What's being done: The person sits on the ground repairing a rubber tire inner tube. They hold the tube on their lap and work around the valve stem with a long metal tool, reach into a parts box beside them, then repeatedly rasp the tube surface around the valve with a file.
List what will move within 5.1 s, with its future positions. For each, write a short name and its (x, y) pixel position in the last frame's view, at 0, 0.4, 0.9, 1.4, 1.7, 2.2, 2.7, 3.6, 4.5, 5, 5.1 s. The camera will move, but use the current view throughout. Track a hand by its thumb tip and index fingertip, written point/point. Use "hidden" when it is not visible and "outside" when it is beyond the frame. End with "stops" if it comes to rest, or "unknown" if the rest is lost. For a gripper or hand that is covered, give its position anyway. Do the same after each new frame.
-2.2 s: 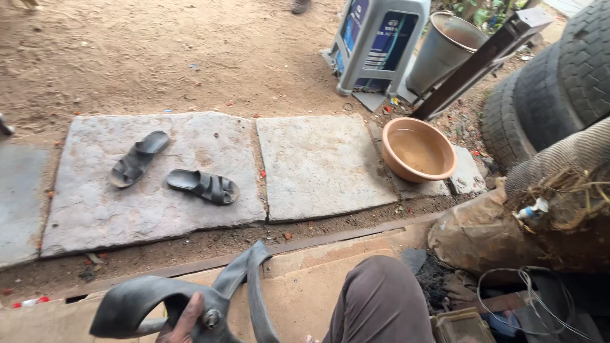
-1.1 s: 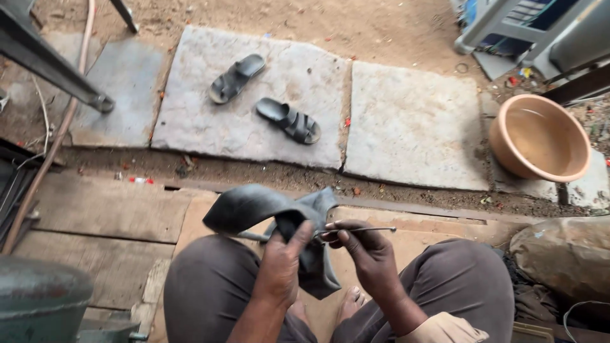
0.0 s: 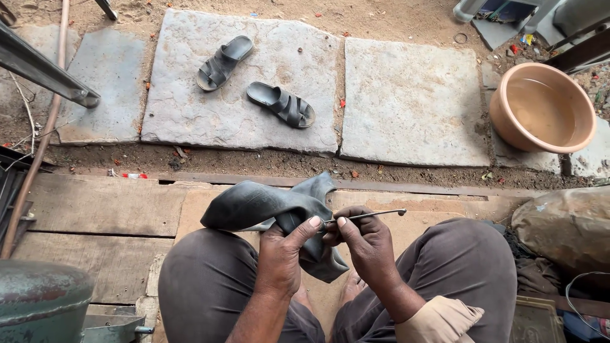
thin bent metal tool: (367, 215) (364, 214) (362, 228) (366, 221) (370, 220) (372, 221) (369, 224) (370, 215) stops
left hand: (315, 223)/(314, 215) (314, 223)/(315, 219) (314, 223)/(315, 218) (312, 222)/(315, 220) (312, 225)/(317, 220) (306, 221)/(315, 216) (305, 220)/(315, 213) (332, 239)/(321, 213) stops
right hand: (343, 220)/(337, 216) (340, 222)/(335, 218) (329, 230)/(330, 227) (333, 225)/(332, 223) (336, 224)/(336, 223) (335, 225)/(334, 221) (333, 224)/(335, 219) (338, 225)/(332, 220) stops

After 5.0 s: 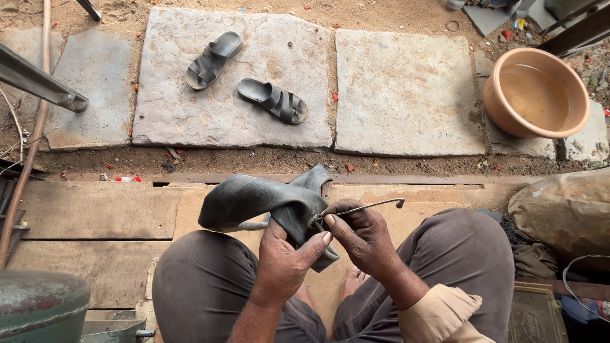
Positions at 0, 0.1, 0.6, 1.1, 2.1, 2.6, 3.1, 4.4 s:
black rubber inner tube: (281, 195) (282, 195) (282, 194) (279, 197) (289, 222) (292, 198) (283, 198) (278, 200)
thin bent metal tool: (363, 207) (364, 206) (361, 211) (357, 227) (369, 288) (400, 255) (367, 241) (355, 260)
left hand: (326, 236)/(314, 213) (325, 236)/(315, 213) (309, 228)/(310, 215) (304, 211)/(305, 209) (324, 242)/(328, 233) (318, 210)/(324, 209) (308, 201)/(310, 202) (305, 201)/(314, 204)
right hand: (331, 219)/(326, 215) (332, 219)/(327, 215) (329, 222)/(324, 217) (320, 233)/(319, 226) (370, 289)/(382, 278) (347, 246)/(349, 239) (329, 235)/(330, 230) (327, 230)/(329, 224)

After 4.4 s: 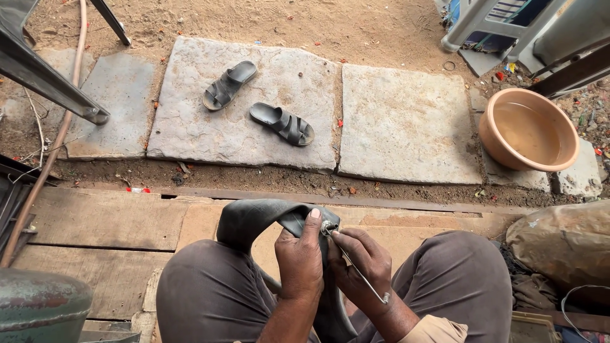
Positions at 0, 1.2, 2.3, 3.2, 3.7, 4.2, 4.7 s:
black rubber inner tube: (288, 212) (296, 212) (300, 213) (296, 213) (299, 214) (259, 177) (282, 138)
thin bent metal tool: (359, 272) (375, 237) (378, 235) (375, 230) (385, 233) (369, 180) (357, 160)
left hand: (314, 214)/(322, 217) (330, 220)/(330, 232) (331, 223)/(335, 239) (328, 221)/(330, 235) (337, 224)/(340, 236) (303, 187)/(312, 196) (311, 158)/(319, 164)
right hand: (333, 241)/(336, 235) (341, 240)/(339, 234) (341, 240)/(339, 235) (340, 237)/(337, 233) (346, 240)/(345, 235) (324, 218)/(321, 213) (323, 184)/(323, 180)

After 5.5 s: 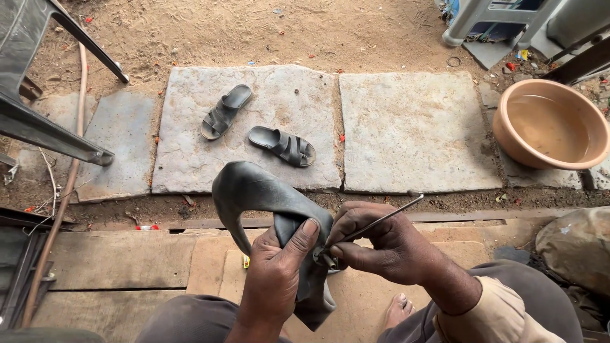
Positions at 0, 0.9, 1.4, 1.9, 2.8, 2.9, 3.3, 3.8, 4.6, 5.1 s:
black rubber inner tube: (282, 201) (294, 221) (294, 220) (291, 220) (261, 218) (259, 217) (265, 219) (263, 222) (268, 218) (269, 219)
thin bent metal tool: (376, 222) (392, 244) (402, 246) (419, 265) (387, 254) (382, 263) (369, 268) (367, 284) (381, 270) (383, 270)
left hand: (309, 225)/(321, 229) (308, 240)/(323, 240) (305, 236)/(321, 243) (312, 248)/(330, 254) (302, 226)/(306, 234) (299, 224)/(303, 229) (295, 222)/(303, 228) (295, 222)/(304, 228) (291, 222)/(304, 225) (290, 224)/(307, 229)
right hand: (337, 253)/(336, 250) (345, 276)/(343, 272) (347, 274)/(344, 271) (353, 290)/(350, 287) (335, 260)/(333, 255) (327, 262)/(327, 254) (324, 258)/(324, 248) (323, 259)/(325, 248) (334, 257)/(334, 245) (333, 260)/(333, 248)

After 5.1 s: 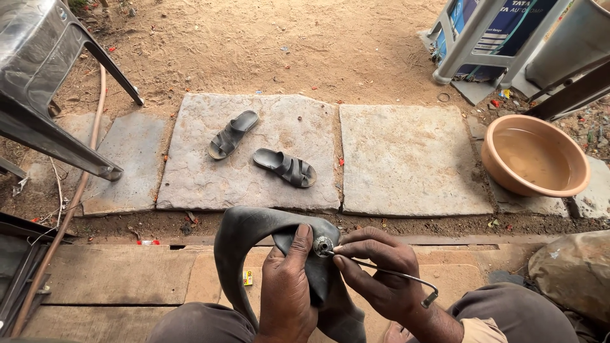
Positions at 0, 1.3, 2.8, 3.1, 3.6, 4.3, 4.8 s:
black rubber inner tube: (280, 222) (289, 219) stops
thin bent metal tool: (385, 271) (396, 260) stops

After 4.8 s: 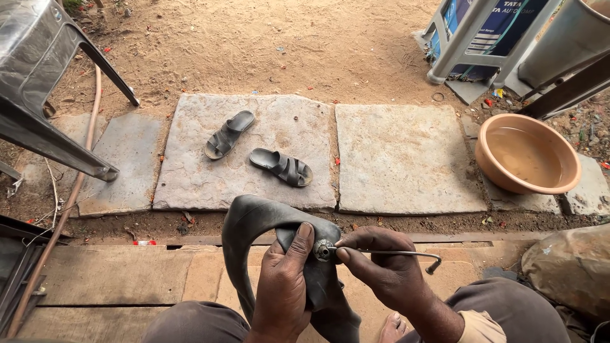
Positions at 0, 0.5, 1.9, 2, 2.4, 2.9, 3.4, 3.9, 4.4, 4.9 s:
black rubber inner tube: (286, 216) (289, 218) (294, 227) (293, 228) (277, 221) (280, 226) (276, 227) (272, 227) (292, 229) (350, 255)
thin bent metal tool: (390, 252) (393, 250) (429, 235) (432, 235) (407, 246) (384, 257) (385, 262) (377, 259) (391, 221) (432, 198)
left hand: (302, 228)/(317, 233) (307, 230)/(322, 239) (323, 246)/(333, 248) (325, 248)/(333, 251) (310, 229)/(314, 233) (312, 232)/(313, 231) (310, 232)/(311, 231) (306, 230)/(308, 232) (316, 237)/(329, 230) (314, 251)/(315, 252)
right hand: (342, 256)/(339, 249) (348, 254)/(341, 249) (385, 235)/(381, 226) (389, 235)/(385, 225) (369, 249)/(357, 241) (345, 258)/(339, 254) (338, 259)/(337, 250) (332, 256)/(330, 248) (356, 217)/(344, 219) (392, 211)/(386, 208)

